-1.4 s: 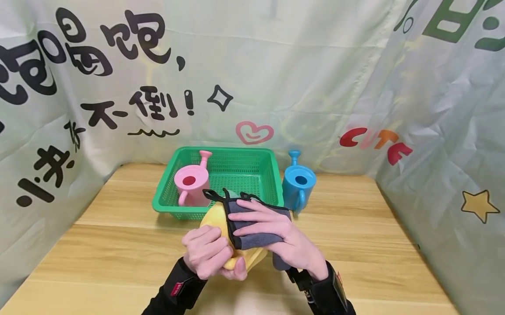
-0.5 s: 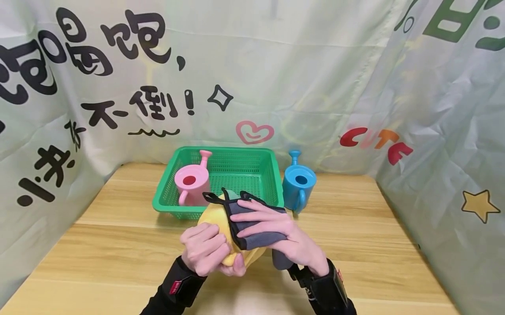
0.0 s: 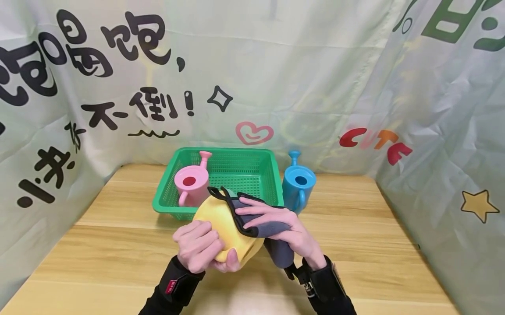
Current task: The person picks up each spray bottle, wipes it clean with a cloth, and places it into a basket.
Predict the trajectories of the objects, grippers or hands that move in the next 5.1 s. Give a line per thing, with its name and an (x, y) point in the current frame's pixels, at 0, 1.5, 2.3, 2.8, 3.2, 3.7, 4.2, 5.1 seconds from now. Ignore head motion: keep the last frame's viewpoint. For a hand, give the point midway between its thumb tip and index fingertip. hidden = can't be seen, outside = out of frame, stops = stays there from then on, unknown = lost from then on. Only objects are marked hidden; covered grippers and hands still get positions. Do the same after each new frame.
yellow watering can: (226, 230) (225, 227) (213, 211) (214, 210) (211, 204) (209, 168) (218, 148) (237, 170)
grey and green cloth: (263, 222) (267, 221) (309, 201) (315, 200) (339, 195) (347, 193) (352, 194) (365, 194)
left hand: (225, 252) (224, 250) (210, 236) (206, 228) (196, 212) (190, 152) (206, 132) (226, 154)
right hand: (258, 230) (263, 220) (340, 186) (349, 183) (373, 180) (383, 179) (388, 180) (401, 181)

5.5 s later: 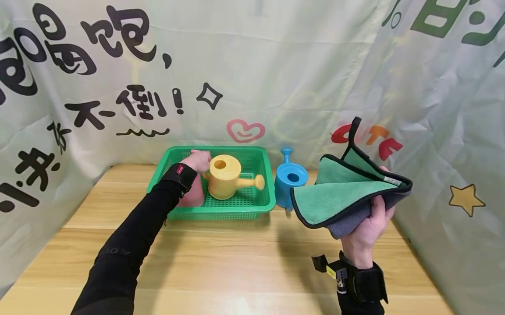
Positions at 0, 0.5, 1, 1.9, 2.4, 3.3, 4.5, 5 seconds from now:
yellow watering can: (224, 177) (223, 183) (219, 178) (213, 175) stops
blue watering can: (290, 182) (290, 182) (290, 182) (290, 182) (290, 182) (294, 183) (284, 179) (256, 193)
grey and green cloth: (350, 191) (347, 191) (347, 190) (351, 192) (358, 192) (358, 193) (365, 191) (336, 195)
left hand: (212, 163) (237, 163) (220, 173) (266, 178) (300, 211) (307, 195) (288, 202) (244, 204)
right hand: (386, 177) (382, 177) (383, 177) (388, 176) (391, 178) (391, 178) (397, 179) (356, 174)

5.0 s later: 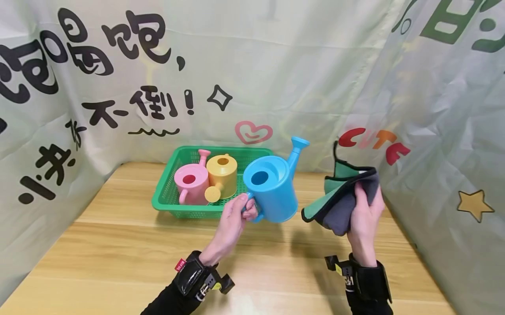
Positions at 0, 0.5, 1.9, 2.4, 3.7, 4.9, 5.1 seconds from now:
blue watering can: (271, 188) (257, 188) (264, 187) (253, 181) (249, 180) (246, 178) (250, 180)
grey and green cloth: (342, 198) (330, 205) (293, 193) (287, 189) stops
left hand: (251, 203) (240, 203) (260, 224) (253, 215) (254, 216) (249, 214) (254, 218)
right hand: (363, 177) (345, 180) (294, 191) (270, 202) (262, 197) (264, 200) (268, 198)

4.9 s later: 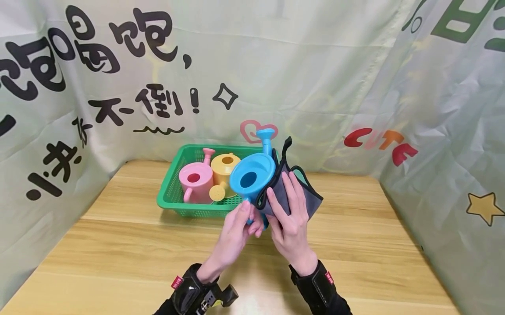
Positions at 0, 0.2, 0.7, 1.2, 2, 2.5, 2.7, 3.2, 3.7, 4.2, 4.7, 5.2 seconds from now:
blue watering can: (252, 178) (256, 180) (264, 188) (269, 190) (252, 177) (257, 183) (259, 184) (263, 186) (253, 178) (259, 185) (265, 186) (257, 181)
left hand: (255, 214) (260, 217) (269, 226) (271, 229) (255, 215) (263, 222) (266, 224) (265, 225) (258, 217) (266, 224) (270, 226) (262, 220)
right hand: (270, 200) (274, 198) (295, 185) (302, 185) (272, 201) (286, 190) (291, 187) (293, 187) unknown

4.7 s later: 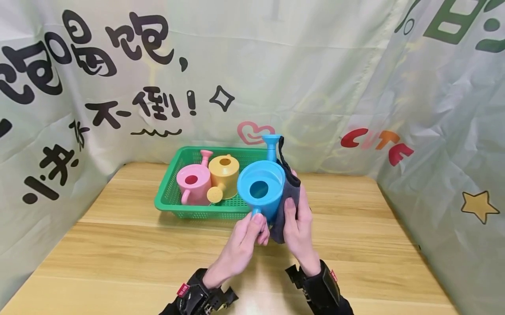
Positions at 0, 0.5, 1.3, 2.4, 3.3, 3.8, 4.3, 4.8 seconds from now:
blue watering can: (261, 187) (254, 182) (245, 178) (250, 183) (266, 192) (264, 189) (250, 183) (241, 179)
left hand: (266, 227) (259, 221) (248, 214) (260, 219) (270, 231) (266, 229) (258, 220) (243, 209)
right hand: (293, 186) (276, 199) (264, 204) (272, 197) (300, 183) (298, 186) (276, 198) (267, 201)

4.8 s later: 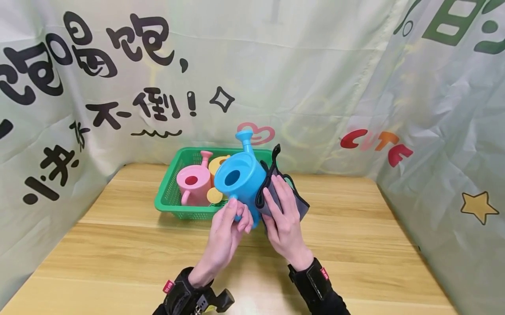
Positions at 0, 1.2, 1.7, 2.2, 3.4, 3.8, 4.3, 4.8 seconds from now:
blue watering can: (241, 179) (251, 184) (240, 179) (240, 178) (258, 189) (267, 195) (265, 192) (259, 188)
grey and green cloth: (282, 192) (286, 196) (278, 193) (278, 192) (283, 203) (295, 205) (292, 201) (284, 202)
left hand: (243, 210) (258, 220) (243, 207) (243, 208) (266, 228) (272, 234) (270, 232) (266, 229)
right hand: (267, 201) (272, 197) (261, 206) (263, 206) (289, 186) (301, 183) (300, 186) (292, 191)

